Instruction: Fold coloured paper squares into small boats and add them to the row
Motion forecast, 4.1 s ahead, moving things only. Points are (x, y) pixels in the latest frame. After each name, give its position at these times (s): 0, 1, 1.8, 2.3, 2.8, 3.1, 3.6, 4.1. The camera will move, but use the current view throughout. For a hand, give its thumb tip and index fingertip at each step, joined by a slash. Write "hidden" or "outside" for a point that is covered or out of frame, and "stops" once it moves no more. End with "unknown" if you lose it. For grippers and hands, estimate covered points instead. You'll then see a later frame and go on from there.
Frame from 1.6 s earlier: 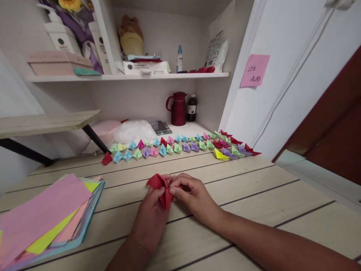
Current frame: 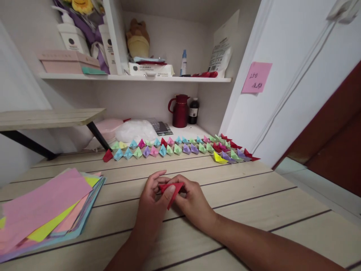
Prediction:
red folded origami paper: (173, 190) (172, 188) (171, 192) (176, 179) (173, 185) (171, 190) (172, 191) (172, 199)
left hand: (174, 186)/(165, 172) (155, 177)/(158, 172) (163, 182)/(170, 187) (171, 193)/(171, 194) (168, 191)/(168, 183) (161, 196)/(167, 188) (163, 195)/(170, 184) (161, 202)/(171, 193)
right hand: (170, 192)/(168, 189) (170, 187)/(173, 186) (168, 193)/(168, 188) (181, 179)/(182, 182) (181, 187)/(172, 183) (180, 191)/(170, 186) (180, 188)/(173, 186) (178, 197)/(171, 194)

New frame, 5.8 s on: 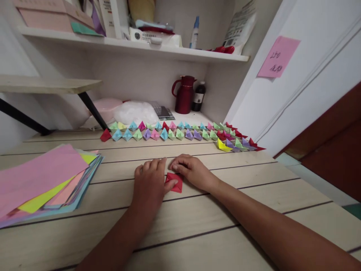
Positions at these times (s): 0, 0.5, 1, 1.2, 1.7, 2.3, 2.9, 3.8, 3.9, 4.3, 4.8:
left hand: (171, 179)/(166, 160) (172, 180)/(167, 160) (172, 180)/(167, 161) (172, 180)/(167, 161) (171, 179)/(168, 162) (170, 179)/(168, 164) (171, 179)/(168, 164) (156, 167)/(163, 164) (159, 171)/(166, 171) (163, 181)/(170, 177) (168, 185)/(172, 177)
right hand: (175, 167)/(172, 172) (167, 172)/(169, 175) (167, 172)/(170, 176) (168, 173)/(170, 176) (171, 172)/(170, 177) (172, 171)/(172, 176) (170, 175)/(170, 168) (179, 184)/(176, 185) (179, 184)/(177, 184) (178, 186)/(171, 178) (176, 185)/(171, 177)

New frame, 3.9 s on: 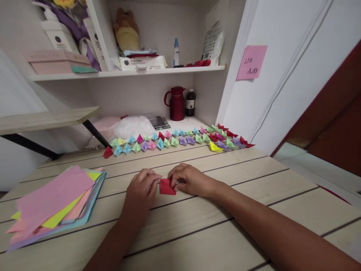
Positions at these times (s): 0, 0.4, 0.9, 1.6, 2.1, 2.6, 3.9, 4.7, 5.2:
red folded origami paper: (167, 187) (169, 187) (168, 186) (168, 187) (168, 186) (169, 185) (174, 188) (176, 188) (178, 183)
left hand: (156, 180)/(162, 179) (161, 188)/(167, 184) (166, 192)/(169, 184) (163, 190)/(167, 186) (162, 192)/(169, 190) (164, 185)/(166, 188) (161, 189)/(175, 187) (166, 190)/(174, 184) (166, 189)/(174, 185)
right hand: (175, 189)/(173, 190) (175, 191)/(168, 185) (172, 191)/(168, 184) (173, 187)/(174, 188) (173, 186)/(171, 187) (171, 181)/(171, 182) (177, 189)/(169, 177) (178, 189)/(175, 184) (177, 179)/(180, 179)

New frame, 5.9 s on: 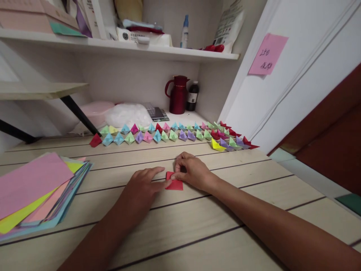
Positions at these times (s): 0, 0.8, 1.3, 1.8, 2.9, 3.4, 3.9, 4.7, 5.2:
red folded origami paper: (174, 181) (173, 182) (173, 181) (177, 182) (171, 175) (172, 172) (172, 172) (172, 179) (170, 174)
left hand: (154, 187)/(173, 184) (144, 196)/(170, 189) (149, 194)/(171, 189) (160, 191)/(175, 188) (164, 175)/(164, 181) (167, 176)/(169, 177) (166, 176)/(166, 175) (159, 184)/(170, 184) (162, 180)/(168, 180)
right hand: (172, 177)/(178, 174) (178, 180)/(175, 183) (173, 175)/(174, 172) (177, 181)/(178, 175) (171, 181)/(170, 155) (170, 184)/(173, 178) (173, 174)/(179, 175) (184, 180)/(176, 179) (177, 183)/(175, 179)

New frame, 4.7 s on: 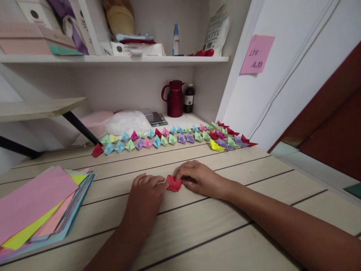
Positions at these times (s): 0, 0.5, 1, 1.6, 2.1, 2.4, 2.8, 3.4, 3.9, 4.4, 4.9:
red folded origami paper: (173, 184) (171, 179) (171, 180) (170, 179) (170, 179) (168, 180) (171, 180) (173, 179) (171, 179) (165, 183) (167, 181)
left hand: (161, 190)/(172, 189) (164, 186)/(170, 185) (166, 186)/(170, 187) (165, 185)/(170, 186) (164, 185)/(168, 185) (164, 186)/(169, 175) (155, 189)/(170, 180) (156, 189)/(171, 182) (157, 191)/(172, 182) (162, 209)/(170, 200) (148, 174)/(154, 168)
right hand: (185, 184)/(177, 184) (179, 187)/(177, 183) (177, 184)/(177, 185) (177, 179)/(175, 180) (173, 175)/(173, 177) (172, 175)/(175, 177) (174, 178)/(173, 174) (178, 174)/(177, 172) (178, 184)/(171, 184) (176, 195)/(168, 190) (174, 181)/(173, 182)

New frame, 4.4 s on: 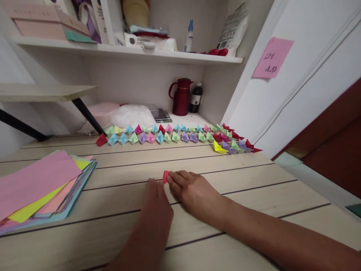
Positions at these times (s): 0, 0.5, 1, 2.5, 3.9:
red folded origami paper: (166, 178) (168, 176) (172, 172) (174, 155) (174, 159)
left hand: (161, 203)/(169, 194) (150, 167)/(156, 162) (163, 164)/(168, 160) (175, 166)/(170, 159) (171, 160)/(167, 167)
right hand: (176, 190)/(168, 185) (174, 176)/(174, 178) (180, 170)/(178, 173) (176, 157)/(177, 165) (182, 162)/(182, 168)

